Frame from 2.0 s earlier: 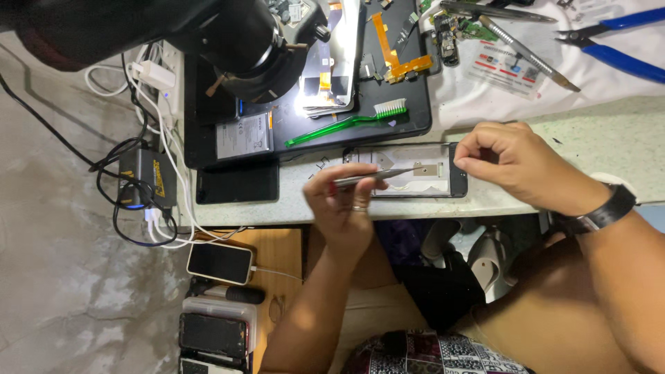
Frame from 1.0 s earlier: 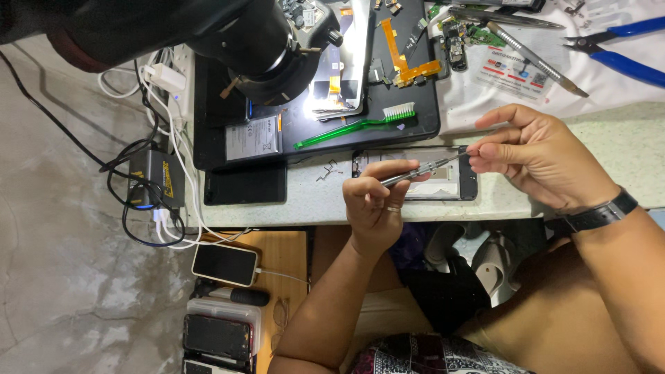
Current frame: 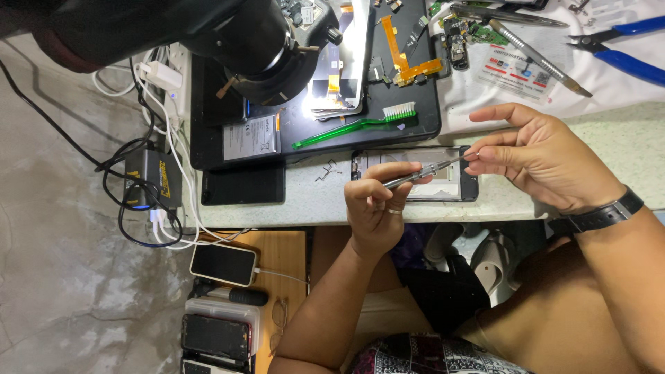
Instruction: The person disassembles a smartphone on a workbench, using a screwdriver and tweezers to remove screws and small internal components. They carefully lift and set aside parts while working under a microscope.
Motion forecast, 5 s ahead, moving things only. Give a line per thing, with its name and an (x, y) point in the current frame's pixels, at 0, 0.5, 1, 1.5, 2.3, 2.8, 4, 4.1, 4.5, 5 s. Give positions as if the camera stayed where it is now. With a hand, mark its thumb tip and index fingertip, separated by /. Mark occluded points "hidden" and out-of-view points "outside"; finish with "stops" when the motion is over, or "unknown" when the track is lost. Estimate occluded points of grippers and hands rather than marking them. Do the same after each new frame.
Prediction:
silver precision screwdriver with red cap: (422, 173) (421, 174) (421, 173) (419, 170) (419, 171) (436, 164) hidden hidden hidden hidden
left hand: (408, 187)/(385, 187) (411, 185)/(387, 184) (411, 181)/(388, 182) (412, 178)/(391, 173) (414, 173)/(394, 153) (438, 161)/(428, 148) (457, 179)/(479, 152) (468, 174)/(486, 145) (495, 171)/(519, 149) (491, 170)/(524, 153)
right hand: (486, 150)/(474, 120) (482, 152)/(476, 122) (470, 160)/(479, 144) (481, 155)/(471, 132) (472, 188)/(468, 160) (467, 189)/(467, 164) (468, 187)/(470, 161) (469, 182)/(469, 160) (469, 177)/(483, 144) (478, 173)/(481, 144)

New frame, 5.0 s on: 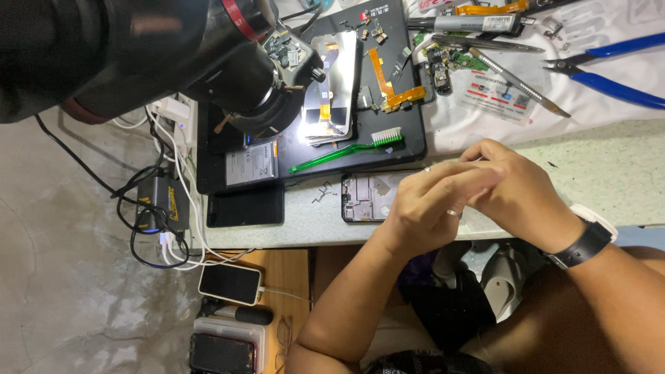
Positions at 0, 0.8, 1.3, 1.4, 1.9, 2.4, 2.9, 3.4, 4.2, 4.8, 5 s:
silver precision screwdriver with red cap: hidden hidden hidden hidden hidden (410, 187) (342, 192) (345, 194) (404, 199) (409, 192) (409, 192)
opened smartphone with exposed internals: (398, 196) (398, 196) (398, 196) (398, 196) (398, 196) (398, 196) (398, 196) (369, 204) (395, 199) stops
left hand: (468, 191)/(494, 175) (468, 186)/(483, 164) (463, 195)/(483, 178) (475, 193)/(495, 176) (445, 192)/(471, 171) (406, 189)/(409, 173) (334, 188)/(303, 171) (334, 191)/(305, 173) (404, 205)/(384, 185) (407, 195)/(389, 176) (408, 195)/(389, 176)
right hand: (464, 191)/(466, 163) (458, 200)/(465, 176) (457, 197)/(467, 169) (459, 195)/(461, 176) (456, 197)/(461, 180) (448, 197)/(451, 187) (403, 208)/(402, 202) (395, 206)/(396, 200) (466, 200)/(469, 196) (454, 221)/(454, 214) (450, 223)/(449, 218)

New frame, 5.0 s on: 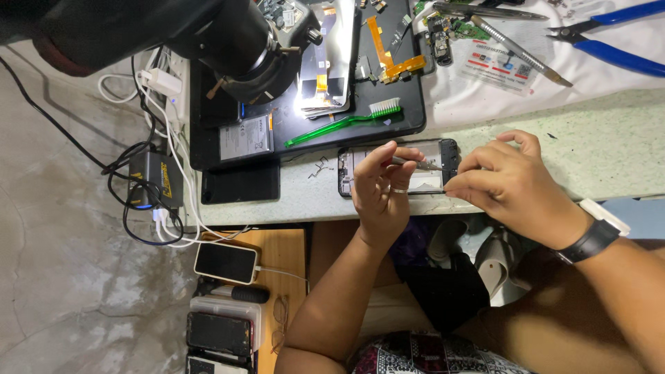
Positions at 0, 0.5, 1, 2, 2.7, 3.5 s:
silver precision screwdriver with red cap: (414, 163) (412, 163) (410, 162) (402, 164) (410, 182) (403, 177)
left hand: (412, 167)/(393, 146) (412, 166)/(392, 145) (410, 165)/(389, 144) (396, 165)/(372, 144) (408, 183)/(387, 165) (397, 176)/(373, 153)

